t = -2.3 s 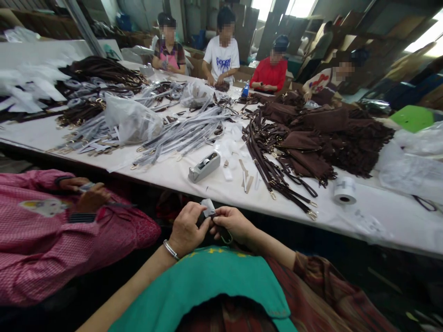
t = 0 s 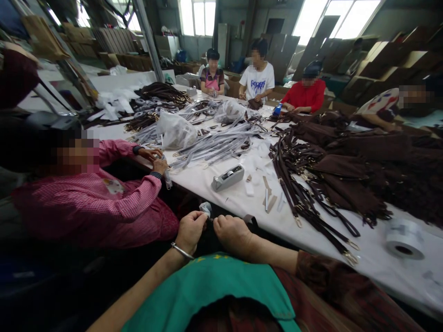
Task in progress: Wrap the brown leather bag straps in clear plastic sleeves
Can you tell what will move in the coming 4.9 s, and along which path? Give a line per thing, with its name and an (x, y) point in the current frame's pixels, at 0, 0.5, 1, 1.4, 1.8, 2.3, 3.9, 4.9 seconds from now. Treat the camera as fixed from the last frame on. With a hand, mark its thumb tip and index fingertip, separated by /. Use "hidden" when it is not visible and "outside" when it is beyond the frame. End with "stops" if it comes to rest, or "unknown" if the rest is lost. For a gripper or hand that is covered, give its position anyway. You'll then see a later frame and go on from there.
brown leather strap: (212, 221) (216, 218) (221, 222) (228, 211) (234, 228) (237, 227) (243, 219) (271, 212)
clear plastic sleeve: (206, 209) (204, 209) (214, 215) (219, 208) (224, 219) (229, 214) (236, 209) (235, 234)
left hand: (208, 214)/(209, 218) (212, 219)/(213, 224) (218, 221)/(218, 226) (226, 223)/(226, 228) (226, 223)/(226, 227) (232, 227)/(230, 232) (237, 220)/(235, 225) (246, 211)/(241, 215)
right hand: (219, 229)/(217, 227) (218, 219)/(217, 224) (221, 227)/(220, 231) (229, 223)/(225, 225) (237, 236)/(239, 243) (239, 235)/(240, 239) (241, 220)/(241, 225) (296, 219)/(291, 213)

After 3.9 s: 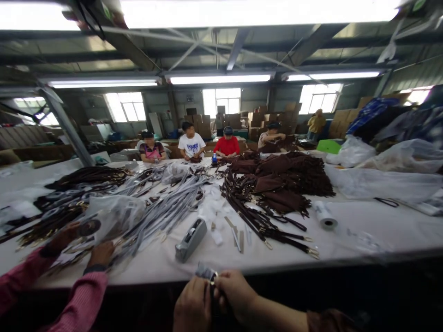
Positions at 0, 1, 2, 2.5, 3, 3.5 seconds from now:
brown leather strap: (213, 279) (227, 254) (244, 244) (272, 218) (241, 185) (213, 151)
clear plastic sleeve: (204, 272) (209, 304) hidden hidden (193, 238) (205, 244)
left hand: (208, 285)/(209, 293) (211, 268)/(208, 276) unknown
right hand: (212, 282)/(214, 287) (240, 249)/(238, 245) (331, 211)/(322, 205) (326, 168)/(322, 167) (276, 74)/(271, 85) (228, 125)/(229, 125)

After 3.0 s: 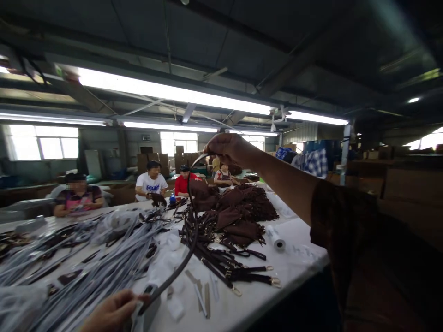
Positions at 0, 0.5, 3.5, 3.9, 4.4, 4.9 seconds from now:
brown leather strap: (195, 226) (168, 199) hidden hidden hidden hidden
clear plastic sleeve: (141, 315) (157, 306) hidden hidden hidden hidden
clear plastic sleeve: hidden hidden (173, 275) (175, 257) (171, 236) (188, 248)
left hand: (151, 292)/(145, 301) (155, 229)/(146, 233) outside (143, 331)/outside (179, 254)/(169, 244) (186, 298)/(189, 306)
right hand: (208, 149)/(208, 152) (179, 179)/(181, 178) (179, 277)/(181, 276) (179, 255)/(180, 259) (171, 227)/(173, 230) (194, 210)/(195, 209)

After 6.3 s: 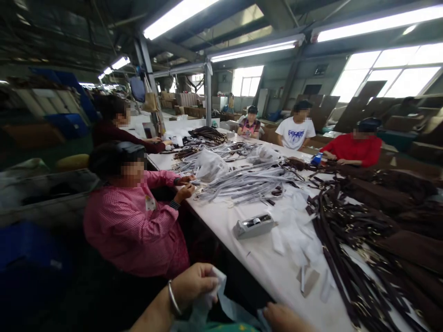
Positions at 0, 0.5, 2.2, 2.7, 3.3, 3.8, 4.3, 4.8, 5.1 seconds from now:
clear plastic sleeve: (225, 297) (224, 281) (277, 264) (272, 259) (265, 253) (250, 245) (233, 269) (238, 289) (250, 302)
brown leather strap with buckle: (332, 267) (332, 267) hidden (339, 260) (378, 233) (315, 255) (281, 249) (280, 256) (289, 258)
left hand: (222, 282)/(221, 285) (222, 243)/(222, 245) (280, 257)/(282, 265) unknown
right hand: (266, 323)/(260, 319) (224, 305)/(225, 311) (333, 247)/(340, 263) (337, 262)/(344, 259) (400, 235)/(392, 235) (322, 255)/(310, 247) (281, 245)/(274, 237) (269, 255)/(265, 249) (274, 263)/(268, 256)

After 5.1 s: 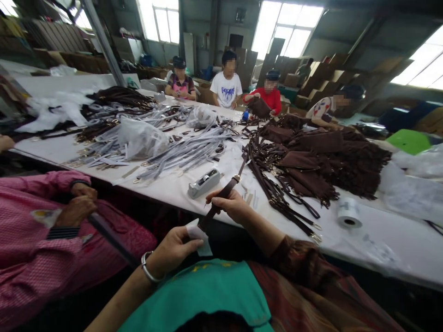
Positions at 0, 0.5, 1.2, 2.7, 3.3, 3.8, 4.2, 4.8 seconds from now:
clear plastic sleeve: (199, 238) (213, 224) (215, 228) (209, 240) (203, 230) (208, 234) (178, 240) (196, 233)
brown leather strap with buckle: (225, 194) (236, 194) (242, 192) (235, 196) (232, 199) (230, 205) (235, 198) (220, 214)
left hand: (203, 242)/(206, 240) (222, 231)/(224, 229) (225, 238)/(228, 232) (216, 250)/(222, 242) (215, 240)/(217, 231) (218, 240)/(222, 232) (177, 225)/(174, 222) (199, 229)/(197, 227)
right hand: (211, 201)/(207, 199) (221, 214)/(212, 209) (225, 204)/(224, 207) (220, 208)/(224, 219) (215, 222)/(217, 230) (212, 230)/(212, 236) (223, 214)/(220, 216) (207, 239)/(209, 247)

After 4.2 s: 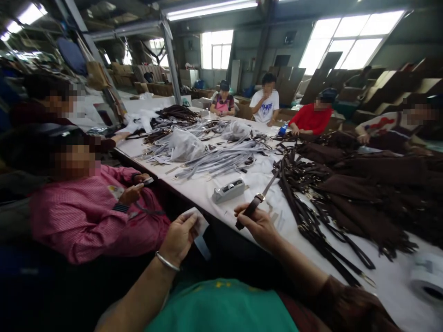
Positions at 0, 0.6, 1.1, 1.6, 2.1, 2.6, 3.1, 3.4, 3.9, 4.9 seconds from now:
clear plastic sleeve: (199, 229) (213, 228) (214, 235) (204, 226) (208, 224) (213, 224) (214, 221) (217, 222) (217, 223) (227, 222)
brown leather strap with buckle: (253, 205) (237, 217) (240, 219) (245, 212) (245, 207) (248, 205) (249, 219) (251, 219) (250, 216) (255, 220)
left hand: (199, 215)/(198, 213) (217, 225)/(215, 224) (216, 231)/(215, 233) (202, 222)/(203, 226) (206, 223)/(208, 226) (212, 223)/(215, 224) (214, 222)/(217, 222) (218, 222)/(221, 222) (221, 224)/(222, 224) (230, 225)/(231, 232)
right hand: (239, 216)/(237, 218) (222, 235)/(222, 243) (227, 234)/(227, 239) (253, 204)/(245, 206) (251, 199)/(244, 201) (252, 198)/(246, 199) (254, 216)/(248, 215) (249, 215)/(243, 214) (237, 215)/(231, 215) (239, 220)/(233, 221)

